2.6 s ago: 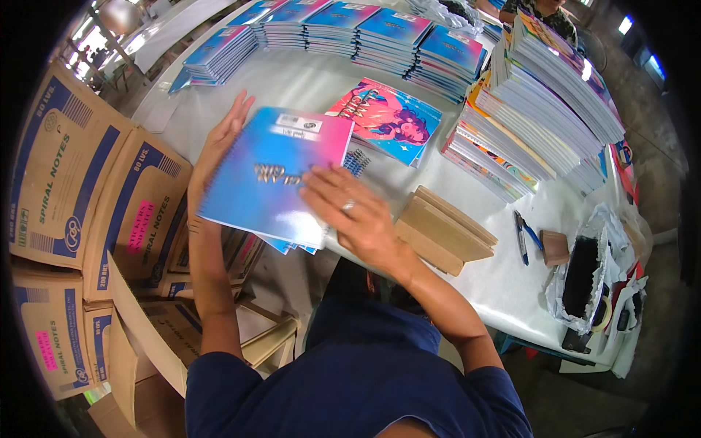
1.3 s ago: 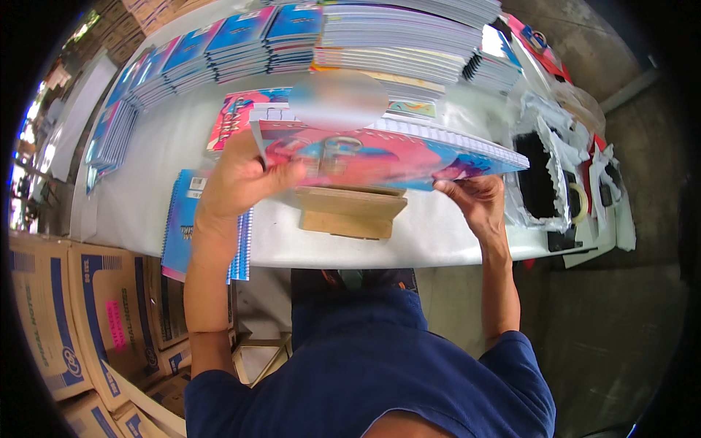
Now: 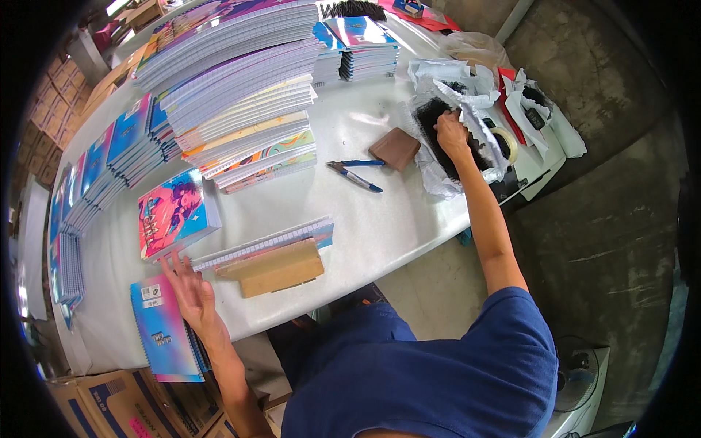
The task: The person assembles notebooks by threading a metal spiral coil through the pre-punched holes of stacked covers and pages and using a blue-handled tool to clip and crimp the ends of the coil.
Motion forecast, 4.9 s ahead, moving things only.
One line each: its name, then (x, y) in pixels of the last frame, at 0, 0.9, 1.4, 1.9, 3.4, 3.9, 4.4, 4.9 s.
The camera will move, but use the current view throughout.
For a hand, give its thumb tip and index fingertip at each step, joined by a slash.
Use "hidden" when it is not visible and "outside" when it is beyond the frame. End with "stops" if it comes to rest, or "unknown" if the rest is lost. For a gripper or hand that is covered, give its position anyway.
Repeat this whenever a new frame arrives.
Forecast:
metal spiral coil: hidden (393, 155) (367, 209) (374, 230) (341, 214) (319, 218) (300, 227) (275, 236)
brown rectangular pad: (394, 149) (394, 149) (394, 149) (394, 149) (300, 204) (291, 198) (264, 210) (243, 223)
left hand: (205, 280)/(163, 257) (280, 250)/(239, 199) (318, 228)/(310, 190) (339, 248)/(333, 205) (298, 242)/(253, 176) (281, 245)/(234, 184) (261, 252)/(211, 193) (236, 257)/(166, 220)
right hand: (437, 123)/(444, 120) (382, 160)/(370, 153) (346, 221)/(336, 211) (353, 230)/(354, 229) (326, 201)/(303, 199) (326, 175)/(297, 191) (282, 210)/(266, 218) (268, 197)/(265, 215)

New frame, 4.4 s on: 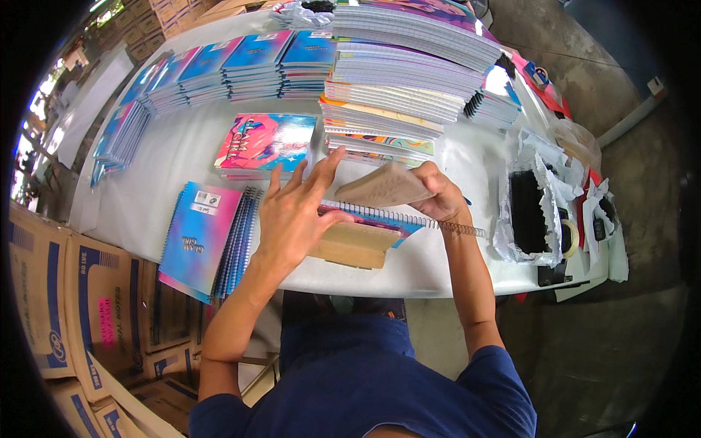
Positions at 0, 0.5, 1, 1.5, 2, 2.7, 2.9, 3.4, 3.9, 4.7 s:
pink and blue Glam Girl notebook: (356, 219) (348, 216) (349, 212) (348, 208) (358, 210) (338, 193) (338, 193) (331, 195) (194, 206) (198, 237)
metal spiral coil: (403, 217) (374, 213) (364, 210) (356, 204) (356, 203) (380, 212) (381, 213) (377, 212) (205, 222) (230, 245)
blue-handled pliers: (447, 196) (447, 196) (447, 196) (447, 196) (447, 196) (431, 214) (394, 266) (382, 273) (444, 194) (454, 201)
brown rectangular pad: (383, 186) (357, 187) (331, 190) (319, 184) (442, 173) (490, 193) stops
left hand: (349, 220)/(343, 146) (323, 212)/(280, 144) (312, 204)/(267, 146) (310, 201)/(256, 144) (301, 189)/(321, 169) (358, 246)/(362, 207) (360, 238)/(366, 203) (357, 233)/(367, 199) (198, 269)/(188, 226) (289, 174)/(292, 148)
right hand: (399, 195)/(375, 194) (392, 178)/(374, 191) (354, 196)/(341, 187) (337, 187)/(330, 182) (452, 185)/(447, 174) (430, 228)/(429, 206) (385, 282)/(382, 256) (384, 284)/(374, 265) (447, 201)/(447, 185) (364, 172)/(367, 183)

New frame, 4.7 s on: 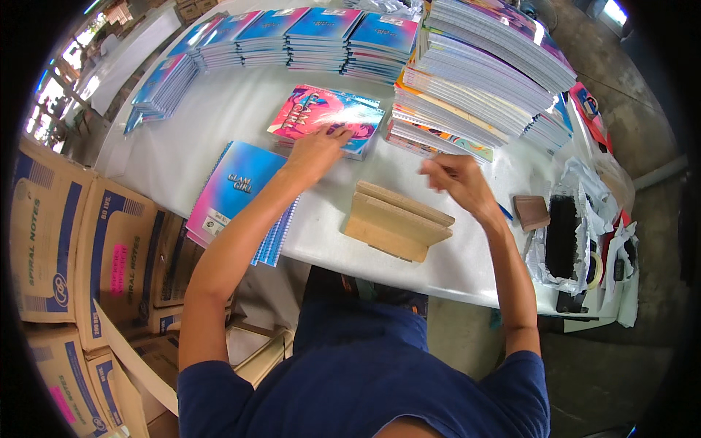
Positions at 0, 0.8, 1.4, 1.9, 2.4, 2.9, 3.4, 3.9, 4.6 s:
pink and blue Glam Girl notebook: (326, 116) (430, 182) (434, 208) (462, 214) (462, 214) (462, 214) (435, 212) (434, 212) (426, 211)
metal spiral coil: hidden hidden hidden hidden hidden (542, 214) (506, 238) (499, 240) (498, 260)
brown rectangular pad: (531, 211) (531, 211) (531, 211) (531, 211) (531, 211) (531, 211) (531, 211) (531, 211) (531, 195)
left hand: (341, 151)/(348, 127) (374, 171)/(387, 135) (346, 199)/(319, 142) (321, 177)/(295, 138) (319, 163)/(292, 118) (438, 210)/(461, 164) (461, 226)/(475, 198) (457, 231)/(474, 203) (451, 247)/(483, 207)
right hand: (423, 165)/(423, 176) (476, 218)/(477, 215) (525, 206)/(522, 196) (567, 206)/(568, 207) (551, 206)/(562, 203) (527, 207)/(523, 195) (478, 230)/(477, 220) (479, 239)/(487, 228) (525, 206)/(529, 193)

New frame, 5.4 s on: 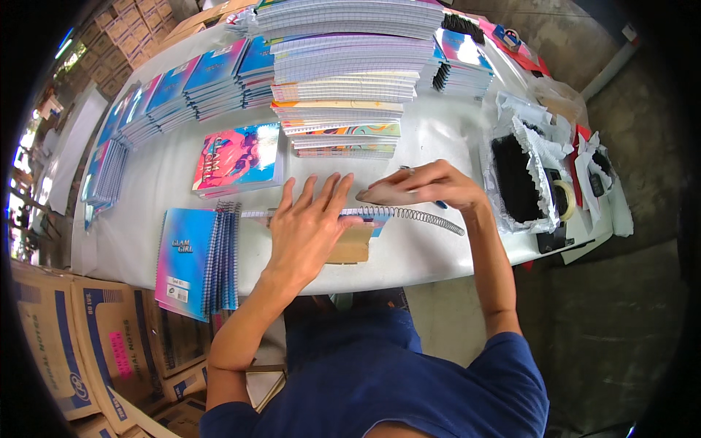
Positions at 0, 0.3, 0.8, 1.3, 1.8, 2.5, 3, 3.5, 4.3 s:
pink and blue Glam Girl notebook: (318, 217) (328, 217) (324, 219) (320, 218) (313, 216) (318, 214) (318, 210) (261, 185) (298, 199)
metal spiral coil: (407, 214) (409, 215) (396, 211) (377, 213) (353, 211) (335, 208) (325, 204) (273, 155) (347, 202)
blue-handled pliers: (428, 181) (428, 181) (428, 181) (428, 181) (428, 181) (428, 181) (428, 181) (428, 181) (366, 264)
brown rectangular pad: (392, 194) (402, 188) (375, 190) (336, 194) (309, 198) (287, 196) (263, 194) (479, 157) (474, 162)
left hand: (356, 221)/(350, 172) (346, 222)/(337, 177) (329, 221)/(318, 174) (307, 220)/(295, 176) (264, 215)/(238, 162) (282, 208)/(243, 163) (281, 209)/(250, 166) (174, 161)/(203, 127) (338, 238)/(331, 200)
right hand: (416, 199)/(392, 191) (448, 187)/(412, 186) (405, 199)/(379, 196) (376, 192)/(350, 190) (358, 190)/(336, 185) (332, 188)/(315, 185) (303, 196)/(292, 185) (479, 167)/(483, 152) (368, 277)/(363, 247)

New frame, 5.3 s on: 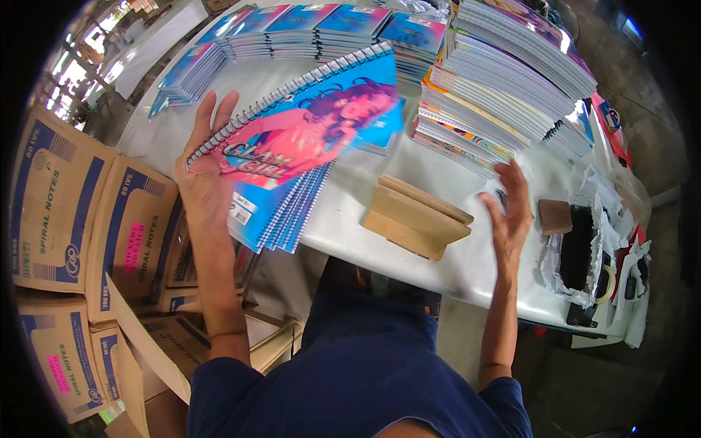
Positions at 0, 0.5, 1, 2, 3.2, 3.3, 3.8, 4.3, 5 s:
pink and blue Glam Girl notebook: (301, 126) (240, 171) (255, 180) stops
pink and blue Glam Girl notebook: (378, 129) (378, 129) (341, 113) (431, 148) (423, 201) (423, 201) (423, 201) (414, 201) (408, 205)
metal spiral coil: hidden hidden hidden hidden hidden hidden hidden (526, 236) (508, 265)
left hand: (202, 164)/(211, 94) (215, 153)/(219, 123) (355, 151)/(367, 111) (359, 113)/(370, 92) (345, 161)/(325, 124) (346, 159)/(324, 120) (379, 168)/(372, 117) (476, 228)/(493, 197) (481, 254)/(502, 218)
right hand: (486, 198)/(498, 174) (265, 214)/(243, 179) (342, 268)/(338, 235) (482, 196)/(484, 188) (561, 215)/(564, 217) (565, 216)/(567, 218) (579, 213)/(581, 209) (497, 228)/(501, 218) (494, 250)/(493, 244)

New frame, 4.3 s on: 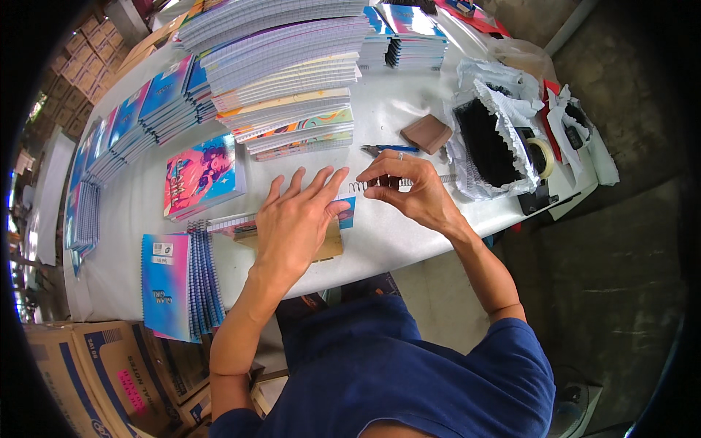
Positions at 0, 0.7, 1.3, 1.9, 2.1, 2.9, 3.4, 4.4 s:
metal spiral coil: (400, 182) (401, 221) (402, 221) (367, 200) (363, 203) (357, 192) stops
brown rectangular pad: (427, 134) (427, 134) (394, 136) (345, 189) (345, 185) (347, 138) (358, 231) (372, 163)
left hand: (346, 209)/(343, 169) (366, 229)/(365, 182) (339, 225)/(323, 157) (318, 217)/(293, 177) (313, 218)/(290, 177) (313, 209)/(298, 175) (310, 209)/(298, 171) (316, 211)/(305, 165)
right hand: (366, 195)/(362, 183) (378, 216)/(374, 211) (406, 151)/(382, 136) (383, 183)/(347, 179) (375, 183)/(342, 181) (370, 190)/(342, 130) (391, 252)/(358, 237) (404, 165)/(370, 161)

